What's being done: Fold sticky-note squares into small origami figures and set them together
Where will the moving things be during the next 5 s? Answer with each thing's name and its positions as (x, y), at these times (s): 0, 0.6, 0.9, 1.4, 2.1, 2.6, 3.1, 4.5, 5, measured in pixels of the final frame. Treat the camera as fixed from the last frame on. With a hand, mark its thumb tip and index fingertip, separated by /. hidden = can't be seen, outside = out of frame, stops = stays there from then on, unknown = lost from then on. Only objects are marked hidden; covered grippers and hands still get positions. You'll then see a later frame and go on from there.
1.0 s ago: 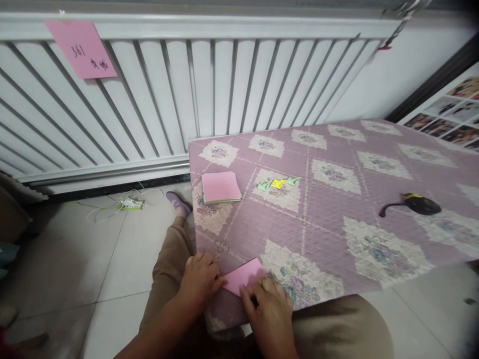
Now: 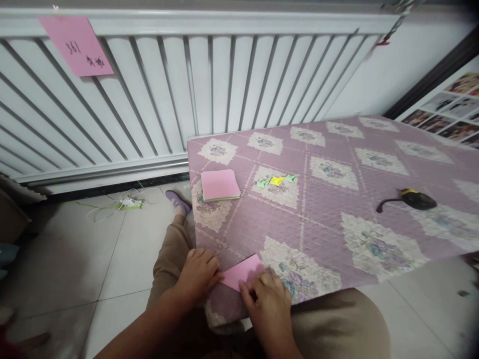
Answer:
left hand: (222, 273)/(216, 271) (228, 290)/(237, 289) (226, 291)/(236, 289) (212, 290)/(225, 285) (210, 283)/(215, 287) (222, 280)/(228, 276) (227, 269)/(233, 271) (231, 296)/(242, 275) (227, 273)/(236, 274)
right hand: (246, 281)/(250, 294) (251, 288)/(247, 289) (245, 302)/(237, 288) (245, 309)/(239, 294) (249, 302)/(249, 303) (249, 295)/(246, 294) (251, 293)/(252, 303) (252, 289)/(244, 277) (253, 287)/(247, 281)

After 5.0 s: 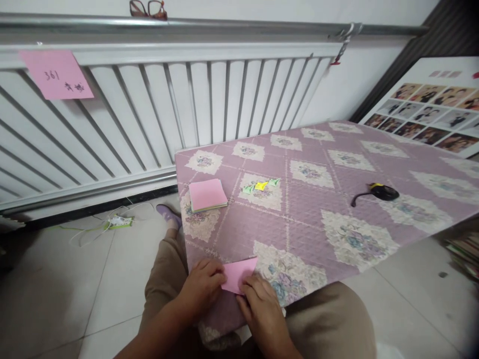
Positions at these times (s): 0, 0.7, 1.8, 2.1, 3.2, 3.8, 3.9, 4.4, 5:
left hand: (218, 282)/(226, 282) (225, 267)/(220, 271) (227, 264)/(219, 266) (227, 264)/(220, 266) (227, 264)/(220, 265) (228, 266)/(220, 265) (228, 266)/(220, 265) (228, 266)/(220, 265) (226, 268)/(216, 263)
right hand: (243, 292)/(237, 288) (244, 284)/(244, 293) (244, 296)/(236, 284) (242, 301)/(236, 287) (241, 300)/(237, 286) (240, 300)/(236, 284) (240, 299)/(236, 285) (237, 292)/(233, 288) (229, 302)/(225, 275)

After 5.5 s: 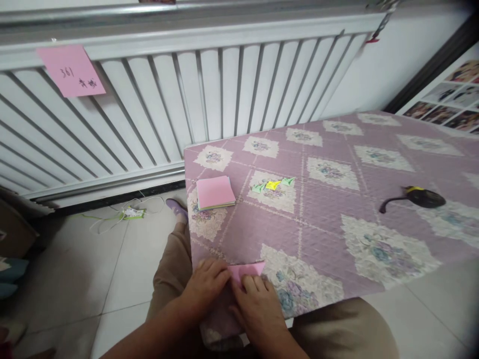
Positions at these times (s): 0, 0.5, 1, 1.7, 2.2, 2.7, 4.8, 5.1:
folded pink paper square: (242, 271) (245, 274) (244, 276) (237, 277) (245, 277) (247, 287) stops
left hand: (222, 277)/(228, 273) (229, 300)/(240, 285) (235, 307)/(247, 289) (238, 310)/(248, 292) (222, 304)/(238, 288) (231, 301)/(225, 263) (246, 267)/(252, 274) (240, 264)/(246, 271)
right hand: (229, 305)/(229, 278) (238, 312)/(239, 292) (254, 315)/(249, 291) (239, 308)/(238, 263) (255, 285)/(249, 256) (256, 281)/(259, 286) (256, 274)/(258, 283) (260, 293)/(242, 296)

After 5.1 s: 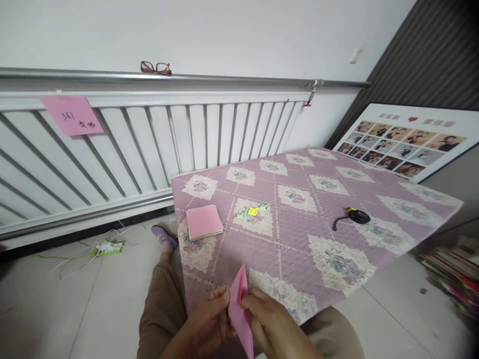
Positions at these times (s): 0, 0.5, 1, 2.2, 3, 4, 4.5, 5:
folded pink paper square: (239, 309) (236, 304) (240, 316) (242, 320) (244, 317) (251, 315) (250, 309) (248, 307)
left hand: (233, 291)/(238, 297) (232, 302)/(234, 279) (222, 318)/(252, 315) (231, 317)/(240, 329) (233, 305)/(237, 269) (237, 319)/(246, 295) (237, 322)/(242, 293) (237, 307)/(234, 278)
right hand: (251, 315)/(237, 320) (239, 314)/(231, 319) (241, 328)/(237, 335) (246, 332)/(243, 335) (252, 324)/(246, 324) (248, 327)/(244, 309) (252, 332)/(243, 312) (250, 315)/(249, 319)

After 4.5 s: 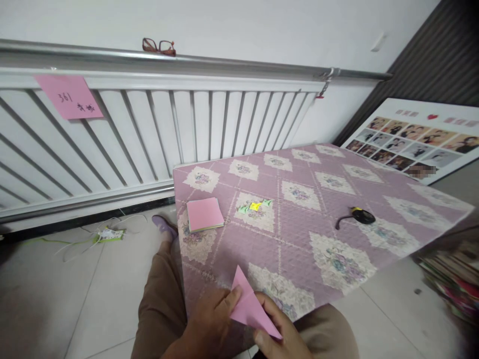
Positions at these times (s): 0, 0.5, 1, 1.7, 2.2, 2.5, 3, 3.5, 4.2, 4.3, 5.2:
folded pink paper square: (249, 304) (247, 303) (242, 302) (238, 299) (239, 299) (239, 295) (237, 306) (235, 294) (233, 297) (234, 296) (234, 310)
left hand: (236, 316)/(241, 288) (237, 303)/(234, 273) (241, 307)/(240, 298) (243, 312)/(248, 305) (242, 316)/(247, 304) (233, 306)/(238, 308) (223, 308)/(223, 311) (227, 293)/(222, 296) (223, 295)/(226, 296) (222, 295)/(225, 299) (226, 294)/(217, 304)
right hand: (252, 329)/(242, 307) (250, 312)/(248, 315) (247, 306)/(242, 304) (240, 305)/(235, 301) (237, 297)/(237, 301) (240, 292)/(237, 290) (236, 311)/(229, 304) (233, 297)/(233, 282) (235, 296)/(231, 294) (237, 295)/(235, 296) (237, 294)/(237, 307)

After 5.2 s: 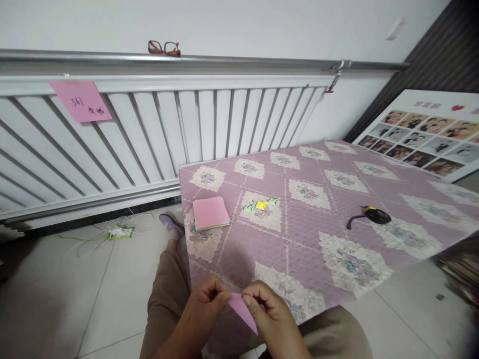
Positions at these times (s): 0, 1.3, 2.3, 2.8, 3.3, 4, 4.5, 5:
folded pink paper square: (242, 308) (244, 285) (241, 288) (243, 301) (242, 305) (243, 314) (242, 313) (237, 316)
left hand: (233, 292)/(224, 302) (234, 297)/(238, 282) (237, 290)/(236, 288) (239, 300)/(239, 299) (234, 298)/(239, 299) (234, 308)/(242, 306) (233, 307)/(239, 304) (234, 305)/(239, 292)
right hand: (244, 292)/(244, 306) (249, 292)/(243, 288) (242, 297)/(240, 298) (251, 297)/(246, 294) (251, 305)/(241, 299) (251, 300)/(243, 302) (247, 303)/(247, 316) (245, 322)/(232, 323)

